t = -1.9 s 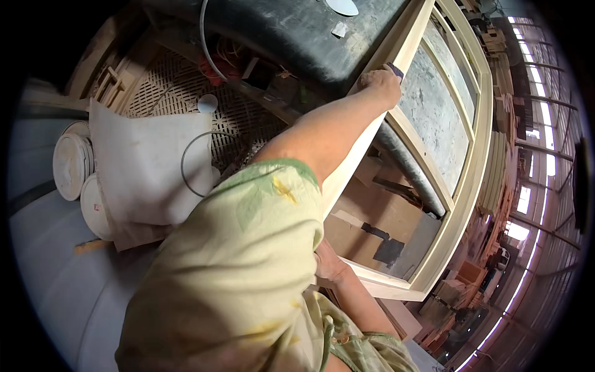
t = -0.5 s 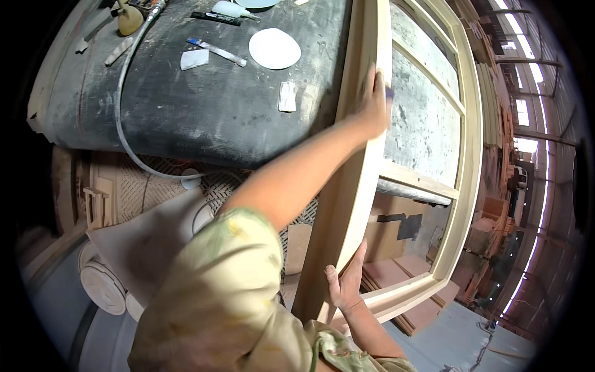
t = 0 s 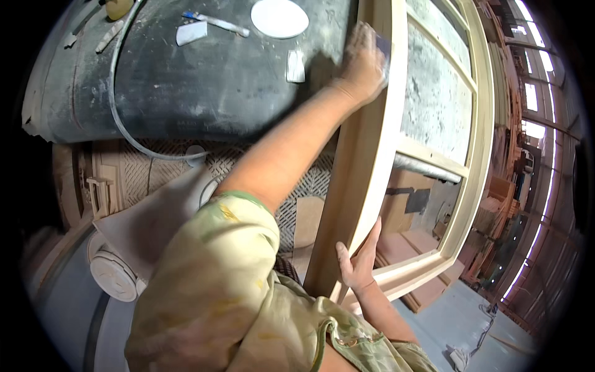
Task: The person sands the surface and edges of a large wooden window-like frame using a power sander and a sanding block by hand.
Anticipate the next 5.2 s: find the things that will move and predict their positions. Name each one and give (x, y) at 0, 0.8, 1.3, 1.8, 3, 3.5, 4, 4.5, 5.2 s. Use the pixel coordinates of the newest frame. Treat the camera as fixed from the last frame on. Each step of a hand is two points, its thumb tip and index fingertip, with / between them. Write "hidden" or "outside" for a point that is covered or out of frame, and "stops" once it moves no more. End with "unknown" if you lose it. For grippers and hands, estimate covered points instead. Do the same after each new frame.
purple sandpaper hand pad: (379, 48) (319, 41) (318, 237) (249, 11) stops
left hand: (381, 57)/(371, 41) (338, 65)/(347, 47) (320, 255)/(330, 239) (320, 148)/(341, 123) (327, 164)/(324, 161) (312, 215)/(314, 211) (286, 263)/(286, 255) (296, 281)/(295, 276) (301, 268)/(305, 261)
right hand: (339, 244)/(375, 215) (334, 249)/(371, 219) (359, 232)/(381, 204) (344, 227)/(377, 198) (344, 232)/(377, 204) (366, 226)/(375, 199) (323, 289)/(331, 260) (337, 290)/(339, 279) (339, 293)/(343, 278)

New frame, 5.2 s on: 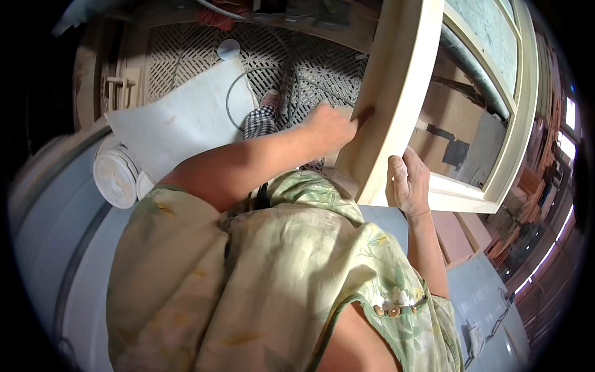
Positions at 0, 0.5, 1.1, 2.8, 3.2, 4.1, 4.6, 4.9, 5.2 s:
red pneumatic orbital sander: hidden hidden hidden hidden hidden (392, 147) (383, 158) (381, 142) (365, 155)
left hand: (338, 133)/(345, 125) (331, 135)/(336, 125) outside unknown
right hand: (392, 158)/(395, 145) (368, 165)/(383, 147) (334, 158)/(324, 150) (343, 156)/(342, 165) (343, 148)/(341, 148) (318, 132)/(314, 110) (342, 198)/(341, 188) (384, 190)/(372, 180) (380, 186)/(369, 177)

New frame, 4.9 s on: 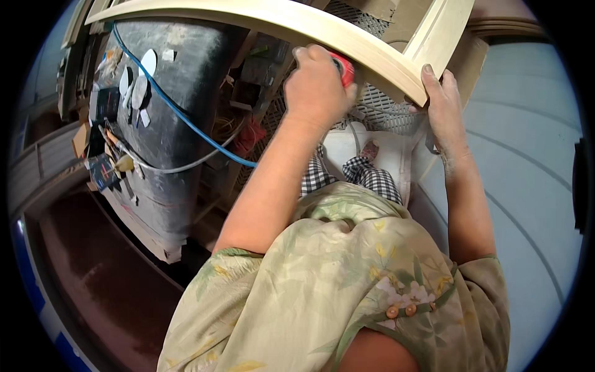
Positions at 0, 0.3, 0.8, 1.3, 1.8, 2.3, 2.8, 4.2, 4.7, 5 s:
red pneumatic orbital sander: (338, 71) (356, 87) (335, 71) (369, 101) (357, 90) (299, 57) (311, 62) (291, 130) (336, 70) (339, 66)
left hand: (351, 87)/(315, 60) (368, 97)/(333, 71) (354, 81)/(318, 60) (378, 108)/(348, 78) (372, 103)/(342, 74) (332, 68)/(296, 51) (339, 74)/(308, 51) (325, 150)/(306, 109) (350, 106)/(335, 64) (352, 94)/(337, 58)
right hand: (428, 65)/(420, 70) (423, 67)/(416, 73) (422, 68)/(416, 70) (421, 68)/(415, 70) (425, 69)/(420, 71) (425, 68)/(420, 70) (428, 67)/(422, 72) (363, 118)/(370, 89) (353, 81)/(368, 73) (356, 72)/(365, 71)

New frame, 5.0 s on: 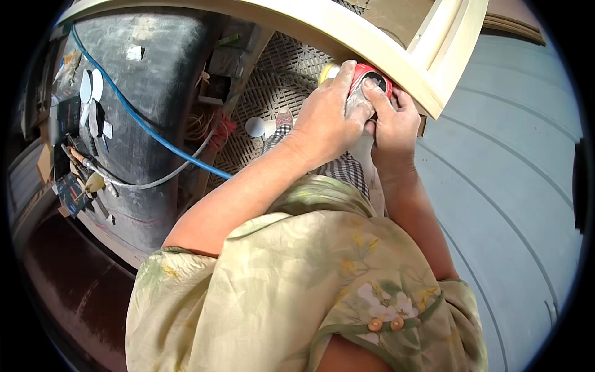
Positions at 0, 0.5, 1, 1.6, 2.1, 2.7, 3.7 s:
red pneumatic orbital sander: (366, 86) (318, 53) (336, 67) (388, 117) (256, 121) (259, 130) (125, 170)
left hand: (360, 104)/(342, 63) (319, 75)/(304, 39) (337, 89)/(318, 51) (389, 146)/(378, 105) (260, 137)/(245, 112) (266, 146)/(249, 119) (110, 175)/(109, 175)
right hand: (367, 83)/(371, 78) (324, 56)/(329, 55) (339, 70)/(343, 66) (405, 127)/(395, 117) (350, 88)/(355, 70) (337, 77)/(327, 47) (310, 73)/(311, 36)

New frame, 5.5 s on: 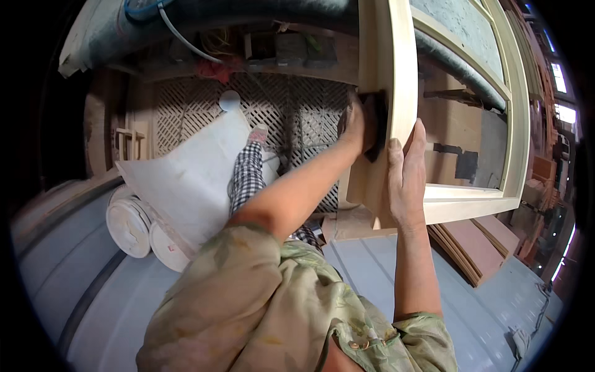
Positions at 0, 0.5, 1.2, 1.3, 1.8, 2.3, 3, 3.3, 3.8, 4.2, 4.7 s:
purple sandpaper hand pad: (373, 125) (385, 137) (385, 63) (387, 59) (388, 51) (389, 20) outside outside outside outside outside
left hand: (368, 125)/(365, 123) (382, 118)/(370, 112) (376, 53)/(362, 36) (374, 49)/(367, 34) (390, 61)/(384, 33) (379, 23)/(381, 7) outside outside outside outside outside
right hand: (397, 143)/(419, 123) (404, 152)/(428, 133) (394, 165)/(421, 144) (393, 166)/(419, 142) (406, 96)/(429, 84) (403, 32)/(423, 30) (390, 42)/(414, 36) (391, 26)/(412, 18) outside outside outside

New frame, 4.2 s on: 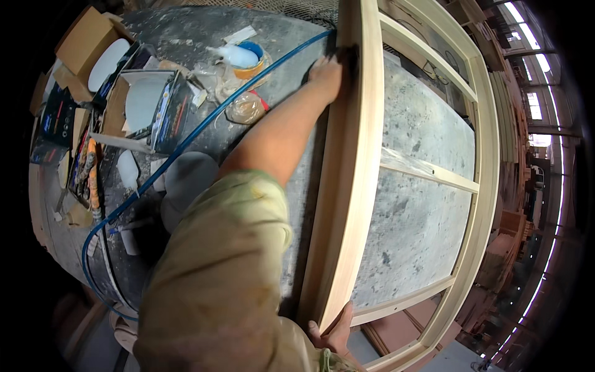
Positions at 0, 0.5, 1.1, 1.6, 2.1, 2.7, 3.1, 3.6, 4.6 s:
purple sandpaper hand pad: (346, 63) (348, 77) (338, 81) (242, 173) (244, 176) stops
left hand: (331, 77)/(336, 64) (330, 86)/(334, 68) (333, 99)/(332, 86) (296, 199)/(298, 174) (330, 97)/(331, 84) (316, 264)/(319, 247) (308, 261)/(311, 246) (318, 209)/(321, 184) (297, 309)/(301, 294)
right hand: (308, 324)/(343, 301) (311, 326)/(338, 297) (309, 318)/(339, 294) (317, 312)/(354, 289) (312, 322)/(347, 296) (320, 312)/(356, 288) (320, 308)/(358, 283) (330, 307)/(358, 280) outside/(321, 361)

